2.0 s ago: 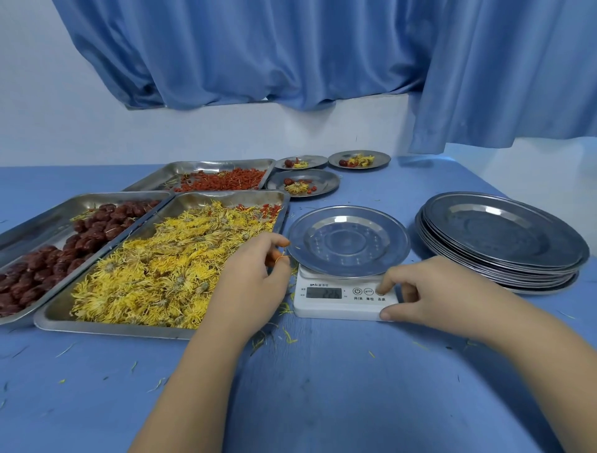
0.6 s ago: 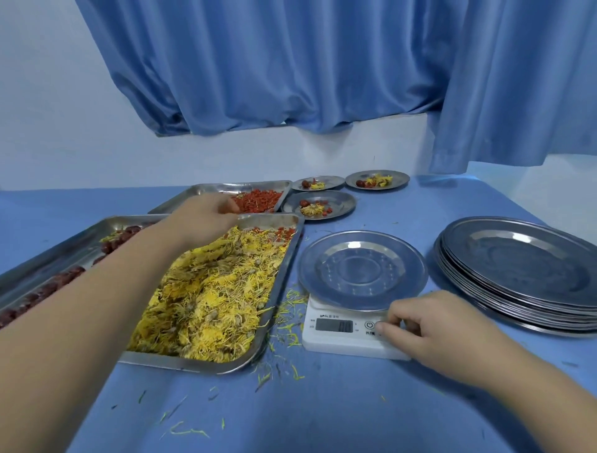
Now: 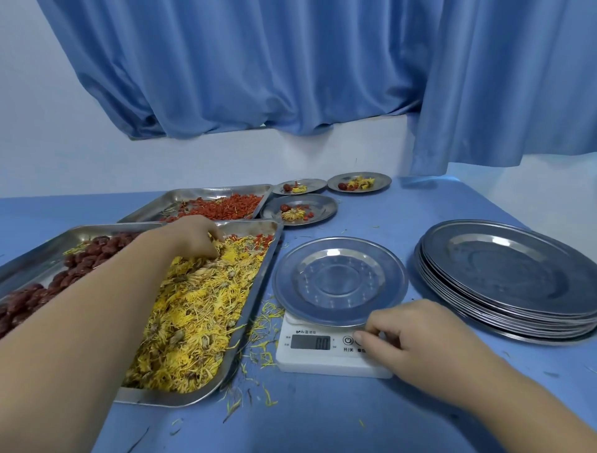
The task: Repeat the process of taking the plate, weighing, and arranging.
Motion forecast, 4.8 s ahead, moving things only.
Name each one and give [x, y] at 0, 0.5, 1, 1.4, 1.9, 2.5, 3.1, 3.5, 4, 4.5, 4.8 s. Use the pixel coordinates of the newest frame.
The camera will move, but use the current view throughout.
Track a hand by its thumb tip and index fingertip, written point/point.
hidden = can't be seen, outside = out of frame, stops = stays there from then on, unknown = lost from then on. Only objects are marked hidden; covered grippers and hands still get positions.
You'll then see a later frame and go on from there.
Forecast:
pair of yellow chrysanthemums: hidden hidden hidden hidden [217, 265] [209, 247] [197, 257] [261, 252] [319, 270] [320, 267] [334, 273]
left hand: [219, 255]/[222, 244] [224, 218]/[226, 216] [212, 228]/[238, 221] [214, 226]/[231, 233] [219, 281]/[229, 267] [214, 236]/[204, 244] [202, 240]/[197, 250] [271, 234]/[267, 251] [336, 254]/[336, 247] [325, 249]/[337, 236] [337, 250]/[338, 257]
right hand: [356, 332]/[375, 336] [357, 328]/[384, 342] [359, 327]/[386, 343] [358, 327]/[389, 344] [359, 329]/[382, 346] [357, 328]/[382, 345] [359, 328]/[386, 347] [358, 327]/[385, 345] [359, 327]/[388, 344] [357, 327]/[394, 352] [357, 327]/[388, 345]

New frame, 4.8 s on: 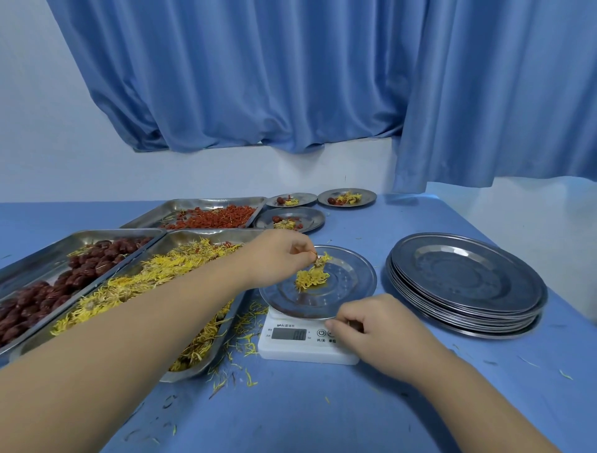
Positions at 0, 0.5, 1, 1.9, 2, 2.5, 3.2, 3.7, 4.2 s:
dried red date: hidden hidden hidden hidden hidden [89, 278] [239, 272] [285, 284] [285, 284]
left hand: [315, 254]/[316, 261] [326, 262]/[312, 271] [281, 248]/[288, 257] [79, 276]/[97, 270] [77, 284]/[98, 277] [81, 287]/[92, 276] [244, 255]/[251, 256] [292, 263]/[299, 266] [256, 232]/[259, 241]
right hand: [327, 319]/[352, 335] [327, 318]/[353, 334] [317, 324]/[337, 337] [223, 336]/[234, 345] [225, 335]/[237, 346] [228, 329]/[237, 346] [312, 263]/[308, 281] [327, 255]/[325, 273] [319, 263]/[316, 290]

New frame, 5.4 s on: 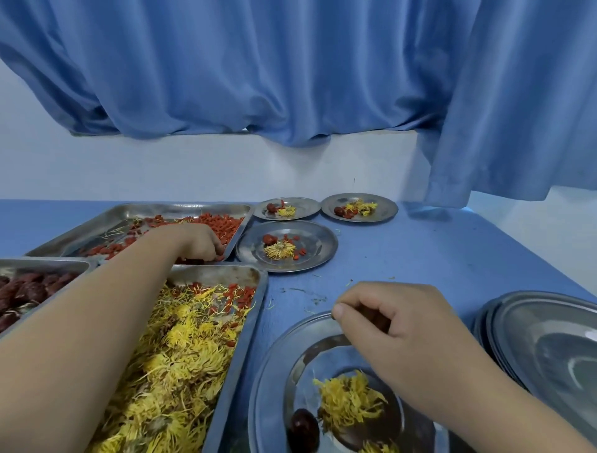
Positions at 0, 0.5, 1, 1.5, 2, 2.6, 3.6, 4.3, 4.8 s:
pinch of goji berries: hidden [215, 253] [210, 235] [212, 219] [344, 303] [343, 353] stops
left hand: [210, 255]/[223, 255] [208, 253]/[213, 252] [200, 240]/[215, 237] [212, 221]/[217, 212] [350, 303]/[364, 292] [343, 312]/[370, 288] [288, 293]/[323, 296] [303, 294]/[343, 296] [304, 295]/[316, 283]
right hand: [334, 307]/[341, 326] [333, 306]/[349, 330] [346, 303]/[355, 319] [371, 285]/[377, 308] [407, 243]/[411, 271] [413, 326]/[416, 332] [337, 344]/[343, 343] [311, 356]/[283, 293] [326, 327]/[333, 328]

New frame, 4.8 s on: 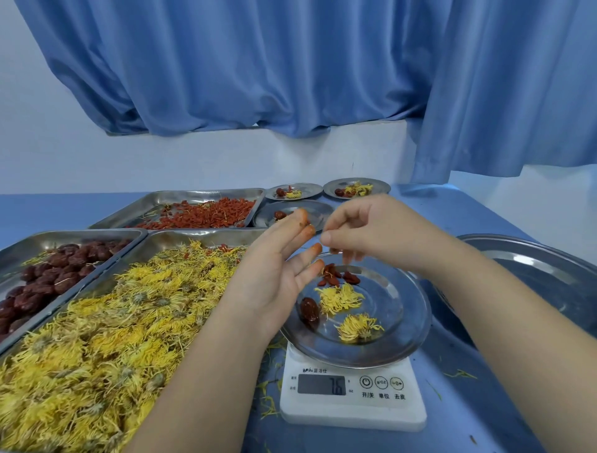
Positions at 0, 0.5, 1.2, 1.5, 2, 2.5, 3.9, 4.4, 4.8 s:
round steel plate: [354, 310] [354, 310] [355, 279] [371, 222] [383, 223] [370, 215] [381, 221] stops
round steel plate: [532, 285] [532, 285] [532, 285] [532, 285] [532, 285] [532, 285] [538, 286] [414, 266] [365, 308]
pair of yellow chrysanthemums: [349, 313] [349, 313] [354, 285] [364, 224] [380, 225] [365, 216] [374, 221] stops
dried red date: [309, 309] [309, 309] [316, 281] [340, 216] [350, 212] [358, 210] [367, 212] stops
pinch of goji berries: [337, 277] [337, 277] [346, 258] [376, 212] [394, 218] [382, 209] [393, 216] stops
left hand: [305, 214]/[313, 214] [287, 218]/[302, 218] [272, 224]/[281, 219] [271, 224]/[280, 219] [269, 219]/[282, 217] [277, 218]/[291, 220] [317, 240]/[331, 243] [273, 227]/[282, 224] [272, 226]/[280, 222]
right hand: [320, 239]/[325, 241] [381, 260]/[390, 273] [418, 299]/[432, 295] [402, 240]/[400, 230] [398, 228]/[399, 222] [365, 222]/[371, 214] [504, 315]/[488, 298] [467, 304]/[461, 311] [409, 331]/[403, 342]

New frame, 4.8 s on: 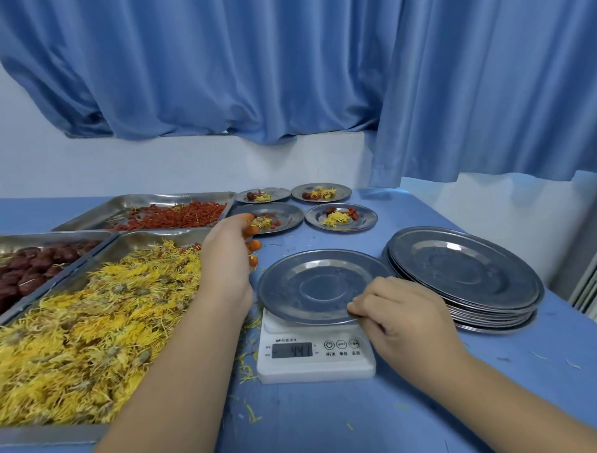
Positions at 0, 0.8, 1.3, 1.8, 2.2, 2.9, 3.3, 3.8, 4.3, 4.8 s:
round steel plate: [327, 286] [311, 281] stops
yellow chrysanthemum flower: hidden hidden hidden hidden hidden hidden [213, 265] [183, 244] [259, 241] [311, 265]
left hand: [247, 219]/[254, 215] [252, 220]/[259, 217] [266, 223]/[273, 222] [267, 222]/[274, 221] [265, 224]/[271, 220] [214, 210]/[224, 214] [218, 275]/[221, 258] [189, 232]/[200, 232] [250, 229]/[265, 227] [303, 242]/[316, 242]
right hand: [362, 299]/[357, 309] [359, 360]/[384, 355] [351, 371]/[351, 348] [366, 283]/[380, 325] [357, 291]/[367, 321] [370, 288]/[404, 320] [366, 293]/[400, 323] [361, 291]/[397, 323] [361, 288]/[387, 329] [363, 286]/[383, 329]

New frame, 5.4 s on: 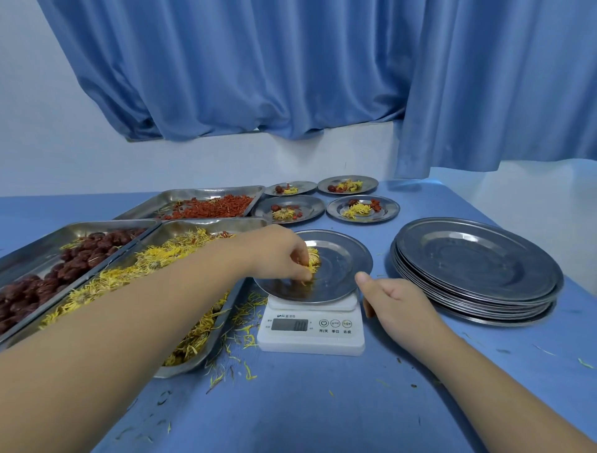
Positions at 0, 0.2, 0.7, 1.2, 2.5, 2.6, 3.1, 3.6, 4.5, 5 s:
yellow chrysanthemum flower: [312, 259] [312, 257] [300, 257] stops
dried red date: hidden hidden hidden hidden hidden [101, 260] [130, 225] [288, 254] [295, 275] [295, 275]
left hand: [311, 272]/[306, 266] [312, 259]/[308, 260] [238, 227]/[240, 228] [178, 248]/[186, 240] [82, 264]/[109, 259] [85, 268]/[105, 257] [128, 229]/[139, 219] [286, 256]/[300, 246] [191, 199]/[201, 198] [232, 202]/[230, 202]
right hand: [358, 273]/[375, 313] [359, 272]/[376, 314] [360, 273]/[373, 312] [362, 280]/[392, 314] [201, 294]/[227, 319] [206, 290]/[230, 316] [262, 244]/[278, 277] [355, 222]/[339, 243] [289, 184]/[289, 185] [302, 195]/[301, 198]

